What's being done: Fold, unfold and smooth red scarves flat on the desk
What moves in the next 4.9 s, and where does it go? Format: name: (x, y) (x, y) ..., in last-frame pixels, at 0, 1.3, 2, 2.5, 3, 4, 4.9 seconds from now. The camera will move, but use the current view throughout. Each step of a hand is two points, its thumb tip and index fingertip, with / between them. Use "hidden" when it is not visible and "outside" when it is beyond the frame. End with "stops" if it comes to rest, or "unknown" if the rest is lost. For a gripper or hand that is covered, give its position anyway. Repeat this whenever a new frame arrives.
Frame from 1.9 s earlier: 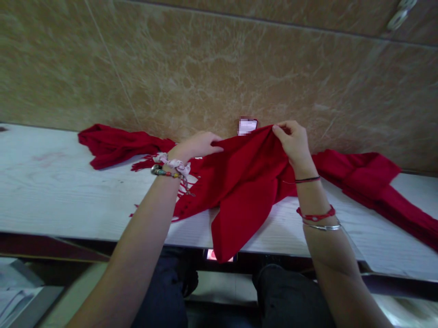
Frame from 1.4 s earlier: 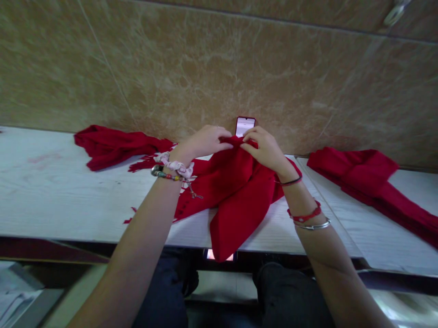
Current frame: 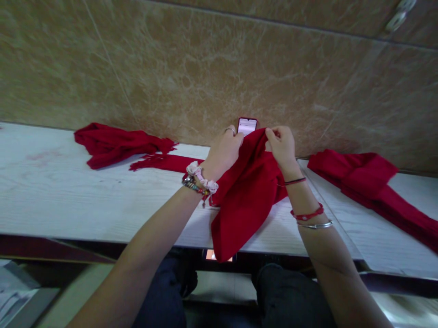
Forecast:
red fringed scarf: (245, 187) (244, 191) (241, 191) (241, 188) (239, 188) (234, 181) (233, 178)
left hand: (237, 144)/(240, 143) (238, 153)/(238, 152) (233, 140)/(237, 144) (214, 134)/(213, 125) (224, 135)/(225, 133) (206, 133)/(211, 127) (211, 137)/(216, 135)
right hand: (268, 129)/(265, 135) (265, 146)/(263, 151) (242, 157)/(241, 151) (247, 147)/(246, 148) (247, 158)/(248, 151) (257, 158)/(255, 155) (256, 156)/(254, 155)

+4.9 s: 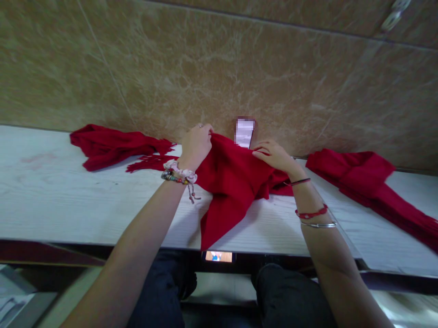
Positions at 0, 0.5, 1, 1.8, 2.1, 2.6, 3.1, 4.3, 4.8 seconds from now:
red fringed scarf: (231, 179) (233, 182) (223, 185) (227, 185) (231, 174) (223, 187) (221, 186) (211, 181) (220, 180)
left hand: (208, 137)/(213, 136) (228, 149)/(234, 146) (223, 161)/(228, 149) (229, 161)/(231, 157) (229, 140)/(233, 137) (230, 168)/(234, 155) (215, 149)/(221, 148) (189, 136)/(197, 129) (231, 149)/(234, 146)
right hand: (254, 156)/(252, 155) (255, 149)/(253, 144) (245, 172)/(246, 166) (250, 155)/(249, 157) (256, 141)/(254, 137) (251, 170)/(252, 170) (253, 171)/(252, 171) (237, 160)/(240, 156) (245, 141)/(243, 141)

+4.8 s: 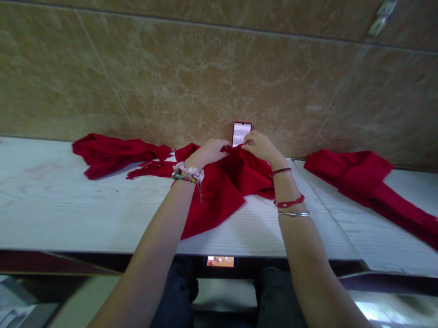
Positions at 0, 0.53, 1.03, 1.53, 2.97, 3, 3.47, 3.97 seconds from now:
red fringed scarf: (219, 184) (219, 177) (220, 162) (219, 184) (213, 181) (213, 181) (217, 170) (213, 175)
left hand: (228, 154)/(232, 150) (214, 120)/(215, 127) (207, 102)/(209, 111) (223, 152)/(220, 152) (234, 166)/(230, 162) (233, 167)/(231, 163) (212, 137)/(213, 137) (203, 144)/(206, 143)
right hand: (242, 145)/(240, 145) (244, 151)/(245, 152) (260, 117)/(256, 126) (244, 161)/(245, 158) (248, 164)/(247, 160) (248, 164)/(247, 160) (270, 139)/(267, 139) (266, 152)/(263, 152)

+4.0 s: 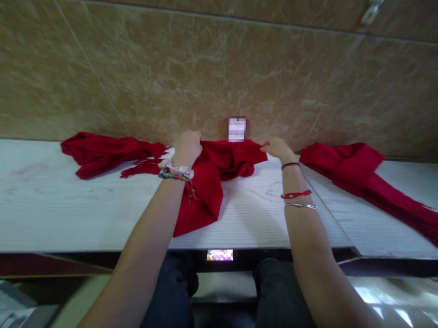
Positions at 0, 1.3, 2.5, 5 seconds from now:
red fringed scarf: (209, 171) (209, 158) (208, 174) (226, 194)
left hand: (197, 140)/(200, 140) (185, 111)/(184, 112) (206, 140)/(208, 140) (220, 162)/(221, 161)
right hand: (261, 147)/(258, 147) (267, 129)/(262, 137) (246, 137)/(245, 139) (232, 157)/(231, 157)

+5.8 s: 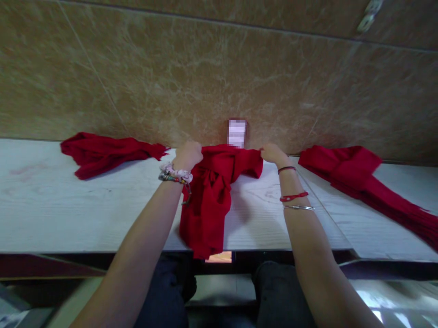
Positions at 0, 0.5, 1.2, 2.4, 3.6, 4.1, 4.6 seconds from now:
left hand: (198, 154)/(199, 154) (222, 160)/(220, 159) (199, 153)/(200, 154) (217, 163)/(214, 155) (205, 146)/(210, 149) (193, 169)/(194, 152) (197, 166)/(190, 140)
right hand: (262, 153)/(256, 155) (241, 158)/(240, 158) (254, 153)/(248, 155) (251, 151)/(247, 152) (278, 150)/(273, 151) (222, 162)/(222, 151) (277, 136)/(274, 134)

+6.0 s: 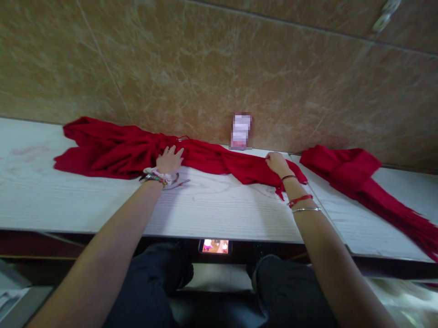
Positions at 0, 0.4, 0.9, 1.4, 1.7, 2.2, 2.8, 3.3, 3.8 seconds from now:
red fringed scarf: (202, 159) (217, 157) (226, 168) (226, 168) (235, 154) (237, 193) (236, 189) (236, 194) (239, 195)
right hand: (268, 160)/(266, 160) (285, 133)/(283, 130) (284, 184)/(279, 182) (280, 183)/(278, 182) (319, 139)/(314, 131) (275, 173)/(269, 172) (271, 173)/(267, 170) (260, 182)/(260, 181) (264, 171)/(267, 169)

